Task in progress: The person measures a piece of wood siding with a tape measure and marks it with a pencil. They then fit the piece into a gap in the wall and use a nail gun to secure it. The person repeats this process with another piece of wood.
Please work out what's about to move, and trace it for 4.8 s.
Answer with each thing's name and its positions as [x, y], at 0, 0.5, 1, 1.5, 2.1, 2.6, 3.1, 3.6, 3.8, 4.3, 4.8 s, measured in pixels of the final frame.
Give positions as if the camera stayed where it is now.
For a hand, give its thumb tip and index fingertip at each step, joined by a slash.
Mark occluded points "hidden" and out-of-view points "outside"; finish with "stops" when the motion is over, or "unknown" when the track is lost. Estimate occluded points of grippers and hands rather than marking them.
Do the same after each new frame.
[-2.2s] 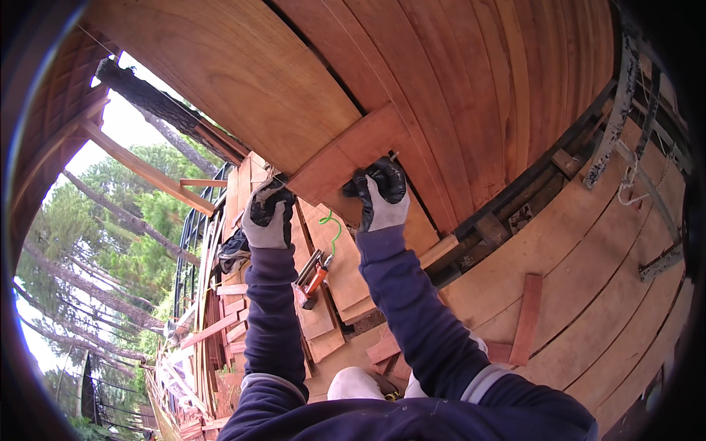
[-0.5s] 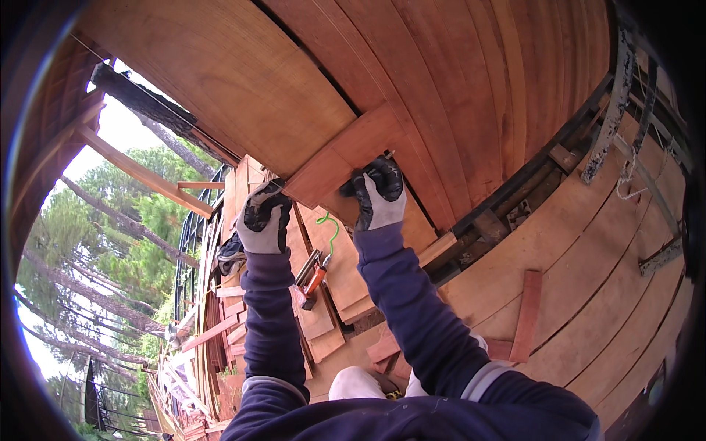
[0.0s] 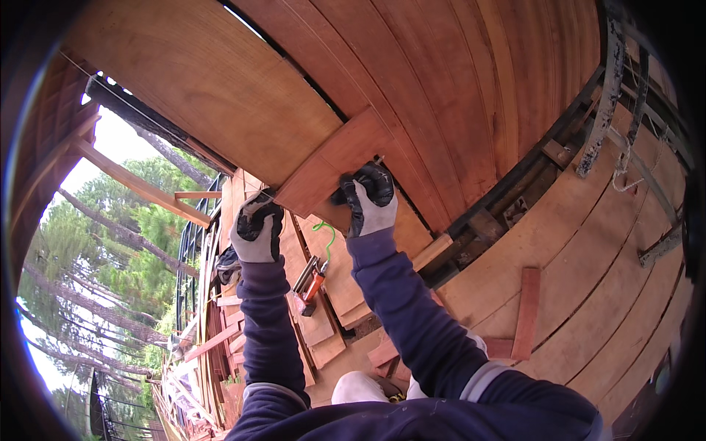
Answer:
short reddish plank with pencil mark: [331, 162] [333, 162] [332, 161] [333, 160] [332, 161] [299, 185] [279, 364] [322, 412] [326, 422] [325, 430] [326, 414]
pencil: [377, 161] [378, 161] [378, 160] [379, 161] [379, 161] [367, 163] [323, 210] [332, 334] [393, 389] [383, 385] [398, 381]
yellow and black tape measure: hidden hidden hidden hidden hidden hidden [402, 396] [402, 396] [402, 396] [363, 403] [349, 413]
left hand: [269, 217]/[264, 198] [269, 216]/[263, 196] [267, 216]/[262, 195] [268, 215]/[263, 196] [270, 221]/[266, 200] [255, 242]/[244, 234] [250, 379]/[247, 369] [295, 392]/[303, 381] [306, 396]/[315, 388] [298, 407]/[309, 399] [299, 404]/[310, 401]
right hand: [350, 180]/[360, 170] [348, 180]/[360, 171] [350, 180]/[360, 170] [349, 182]/[359, 170] [347, 180]/[358, 171] [348, 192]/[351, 176] [316, 227]/[323, 170] [340, 345]/[343, 333] [395, 389]/[400, 385] [387, 391]/[390, 388] [404, 386]/[410, 378]

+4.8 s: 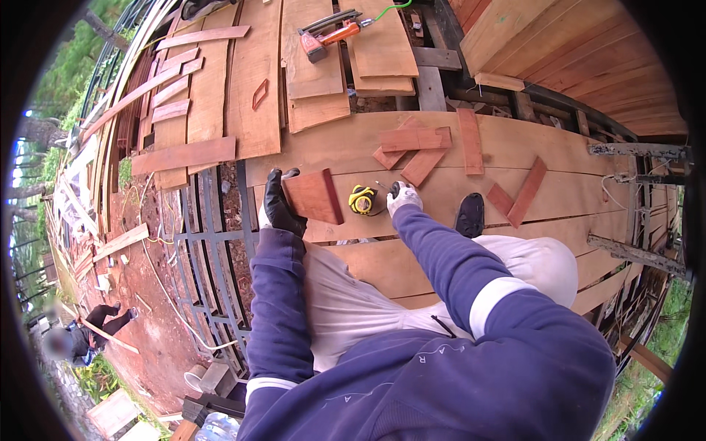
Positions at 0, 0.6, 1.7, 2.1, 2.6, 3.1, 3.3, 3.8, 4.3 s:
short reddish plank with pencil mark: [311, 196] [321, 159] [327, 121] [330, 101] [320, 101] [317, 107] [327, 110] [366, 136] [382, 128]
short reddish-brown plank: [425, 161] [427, 154] [418, 138] [324, 134] [311, 139] [312, 149] [317, 152] [333, 166] [351, 153]
longer reddish plank with chipped corner: [413, 140] [413, 140] [413, 140] [413, 140] [413, 140] [413, 140] [413, 140] [412, 147] [449, 107]
left hand: [274, 172]/[290, 171] [277, 178]/[278, 179] [303, 148]/[308, 135] [314, 164]/[312, 130] [310, 169]/[307, 136] [301, 151]/[297, 142] [303, 154]/[302, 145] [321, 165]/[321, 149] [342, 148]/[340, 141]
right hand: [391, 194]/[398, 187] [411, 164]/[440, 167] [399, 164]/[428, 151] [352, 169]/[347, 116] [343, 174]/[335, 122] [352, 152]/[353, 106] [407, 146]/[410, 113] [421, 164]/[423, 131] [456, 127]/[463, 84]

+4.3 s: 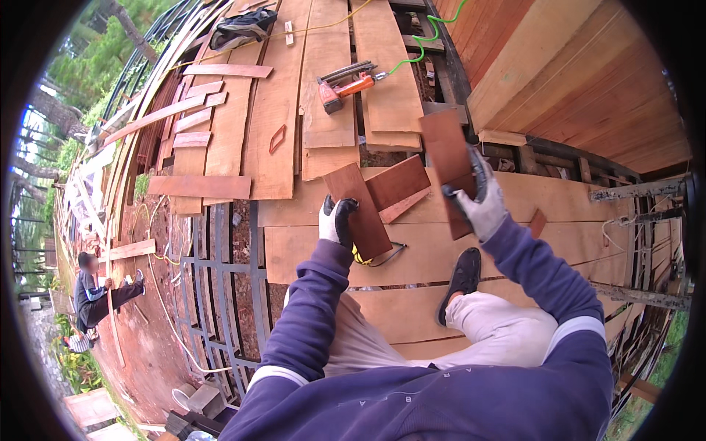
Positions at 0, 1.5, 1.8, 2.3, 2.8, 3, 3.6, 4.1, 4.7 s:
short reddish plank with pencil mark: [388, 187] [396, 175] [372, 166] [389, 179] hidden hidden hidden hidden hidden
short reddish-brown plank: [357, 212] [348, 209] [327, 206] [338, 209] [354, 204] [351, 203] [346, 205] [381, 216] [385, 208]
longer reddish plank with chipped corner: [450, 172] [395, 201] [376, 194] [385, 197] [412, 196] [412, 196] [403, 200] [414, 218] [419, 208]
short reddish-brown plank: [406, 203] [406, 203] [406, 203] [421, 199] [431, 190] [433, 190] [429, 192] [435, 216] [443, 207]
left hand: [350, 204]/[350, 197] [351, 191]/[348, 183] [332, 184]/[327, 176] [347, 190]/[337, 181] [365, 187]/[355, 176] [363, 189]/[351, 177] [356, 192]/[346, 178] [392, 202]/[379, 191] [362, 183]/[380, 186]
right hand: [456, 190]/[466, 149] [436, 198]/[436, 166] [421, 202]/[406, 183] [423, 214]/[431, 189] [434, 203]/[437, 174] [438, 204]/[439, 176] [436, 210]/[436, 179] [438, 214]/[431, 204] [449, 205]/[439, 195]

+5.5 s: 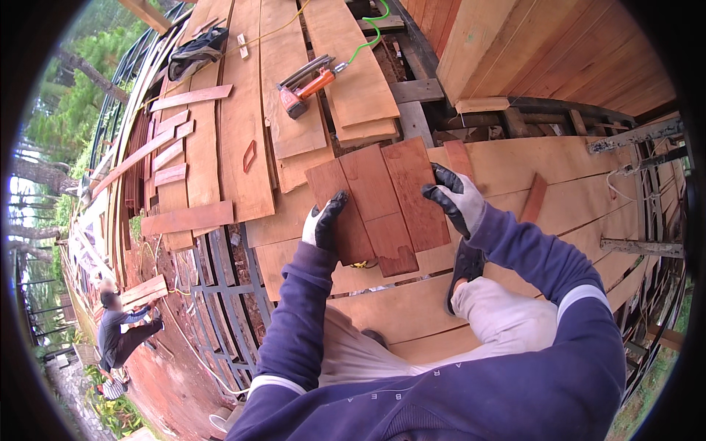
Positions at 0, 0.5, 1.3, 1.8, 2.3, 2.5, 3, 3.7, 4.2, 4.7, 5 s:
short reddish plank with pencil mark: hidden hidden hidden [345, 195] [342, 192] [364, 203] [415, 248] [479, 186] [497, 183] stops
short reddish-brown plank: [340, 212] [346, 217] [342, 200] [352, 240] [348, 241] [368, 251] [409, 285] [413, 206] [414, 211] stops
longer reddish plank with chipped corner: [378, 209] [385, 219] [377, 214] [367, 199] [370, 193] [333, 209] [441, 268] [490, 217] [505, 176] stops
short reddish-brown plank: [416, 194] [420, 205] [413, 206] [361, 168] [365, 157] [394, 171] [387, 206] [380, 207] [382, 199] [375, 200] [376, 195]
left hand: [338, 201]/[343, 192] [347, 206]/[347, 196] [354, 208]/[340, 194] [330, 213]/[340, 193] [337, 210]/[339, 189] [359, 218]/[360, 196] [402, 245]/[413, 235] [382, 203]/[357, 199] [390, 205]/[368, 188] [382, 204]/[353, 181] [409, 206]/[387, 179]
right hand: [425, 190]/[415, 171] [418, 196]/[412, 187] [410, 203]/[407, 186] [378, 242]/[361, 211] [372, 255]/[355, 220] [381, 245]/[365, 223] [423, 252]/[433, 214] [483, 192]/[499, 168] [433, 233]/[414, 194] [435, 233]/[427, 211] [484, 201]/[501, 178]

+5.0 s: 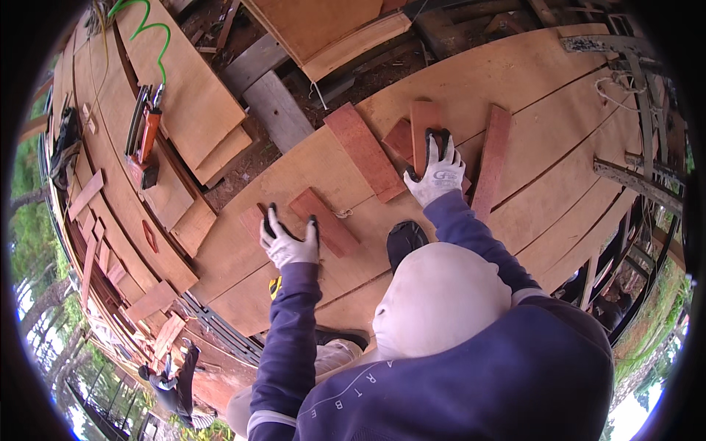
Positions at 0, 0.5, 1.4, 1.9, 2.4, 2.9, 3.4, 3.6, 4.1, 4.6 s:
short reddish plank with pencil mark: [427, 140] [469, 124] [463, 121] [412, 122] [395, 140] stops
short reddish-brown plank: [324, 222] [296, 220] [291, 221] [298, 226] [298, 226] [298, 226] [298, 226] [298, 224] [286, 233] [278, 217]
longer reddish plank with chipped corner: [411, 149] [411, 149] [361, 149] [363, 158] stops
short reddish-brown plank: [259, 228] [259, 228] [259, 228] [259, 228] [259, 228] [262, 236] [327, 157] [327, 158] [303, 147] [307, 199]
left hand: [311, 224]/[269, 208] [320, 248]/[298, 217] [339, 238]/[321, 207] [359, 217]/[343, 184] [375, 273]/[372, 254] [289, 243]/[250, 240] [285, 227]/[273, 215] [316, 228]/[274, 218] [283, 242]/[280, 229] [328, 224]/[314, 201]
right hand: [413, 170]/[432, 131] [451, 151]/[463, 126] [371, 164]/[387, 135] [413, 152]/[423, 126] [395, 185]/[389, 163] [344, 246]/[335, 226] [337, 225]/[331, 210] [343, 192]/[325, 167] [322, 161]/[314, 142] [395, 157]/[418, 123]

